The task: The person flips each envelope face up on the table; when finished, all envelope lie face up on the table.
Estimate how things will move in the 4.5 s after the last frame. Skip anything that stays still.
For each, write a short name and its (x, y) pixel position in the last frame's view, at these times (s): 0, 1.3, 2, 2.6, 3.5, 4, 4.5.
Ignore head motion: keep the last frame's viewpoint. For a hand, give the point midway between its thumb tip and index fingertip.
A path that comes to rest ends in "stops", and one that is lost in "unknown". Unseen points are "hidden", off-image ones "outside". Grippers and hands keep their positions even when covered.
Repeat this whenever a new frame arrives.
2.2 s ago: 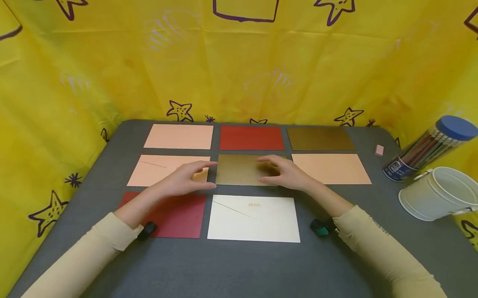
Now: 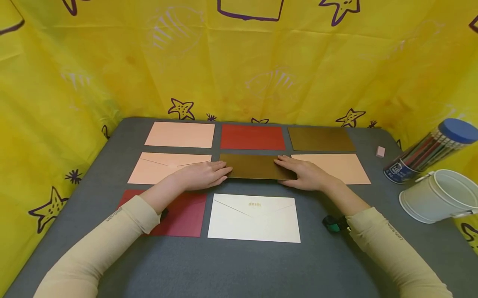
gold envelope: (256, 166) (251, 158) (248, 168) (249, 190) (254, 179) (265, 160) (252, 160)
left hand: (225, 175) (219, 155) (217, 151) (226, 162) (240, 174) (230, 178) (215, 156)
right hand: (277, 172) (276, 167) (275, 174) (265, 195) (256, 162) (279, 147) (283, 156)

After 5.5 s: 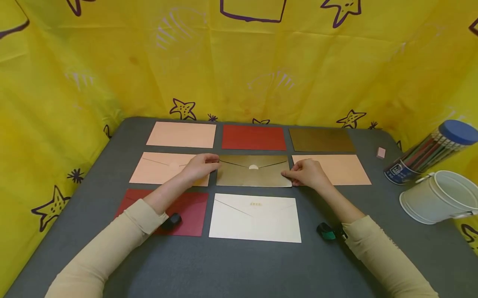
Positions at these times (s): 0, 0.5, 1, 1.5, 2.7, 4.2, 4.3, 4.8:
pink envelope: (332, 170) (332, 170) (332, 170) (332, 170) (332, 169) (320, 174) (316, 177) (311, 206)
left hand: (216, 162) (215, 162) (239, 162) (293, 177) (300, 172) (290, 148) (290, 147) (301, 163)
right hand: (285, 177) (286, 177) (300, 168) (341, 166) (358, 177) (351, 178) (343, 185) (311, 190)

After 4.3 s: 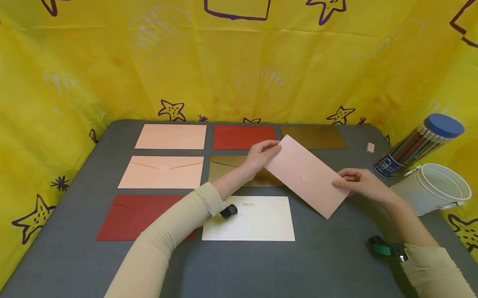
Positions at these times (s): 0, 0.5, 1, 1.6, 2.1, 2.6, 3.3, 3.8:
pink envelope: (307, 175) (302, 205) (299, 193) (319, 163) (317, 163) (324, 168) (322, 170) (322, 172)
left hand: (280, 146) (292, 161) (293, 166) (286, 174) (280, 163) (289, 167) (290, 169) (284, 167)
right hand: (333, 182) (302, 189) (306, 171) (340, 154) (348, 165) (356, 174) (356, 177) (350, 167)

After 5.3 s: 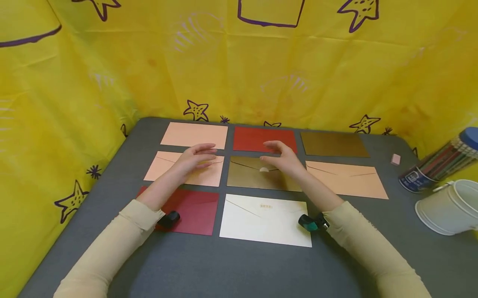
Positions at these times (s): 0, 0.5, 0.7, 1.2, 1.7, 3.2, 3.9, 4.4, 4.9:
left hand: (211, 150) (184, 143) (176, 141) (156, 135) (155, 138) (156, 134) (151, 120) (159, 121) (166, 127)
right hand: (261, 151) (234, 147) (226, 147) (214, 144) (212, 143) (213, 140) (214, 130) (221, 122) (227, 127)

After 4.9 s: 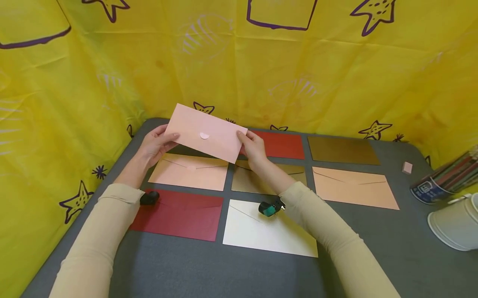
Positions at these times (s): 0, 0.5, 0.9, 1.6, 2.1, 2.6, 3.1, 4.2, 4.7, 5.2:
pink envelope: (205, 133) (201, 147) (212, 173) (220, 157) (228, 133) (212, 133) (201, 135) stops
left hand: (172, 129) (177, 122) (207, 137) (207, 160) (195, 151) (175, 140) (165, 138) (169, 139) (211, 137) (237, 144)
right hand: (233, 130) (217, 160) (220, 148) (239, 132) (254, 122) (239, 136) (226, 143) (229, 143) (262, 139) (297, 146)

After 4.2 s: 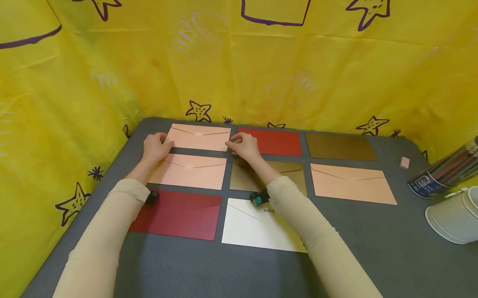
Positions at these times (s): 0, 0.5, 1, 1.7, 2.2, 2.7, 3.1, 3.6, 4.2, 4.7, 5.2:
red envelope: (270, 142) (270, 142) (270, 142) (271, 142) (271, 140) (270, 140) (271, 140) (260, 155) (273, 168) (277, 153) (285, 135)
left hand: (165, 138) (208, 136) (234, 142) (238, 143) (238, 146) (237, 143) (236, 134) (234, 125) (252, 131) (249, 134) (266, 159)
right hand: (226, 141) (259, 137) (294, 143) (298, 147) (297, 149) (298, 145) (299, 139) (284, 152) (267, 163) (275, 147) (287, 130)

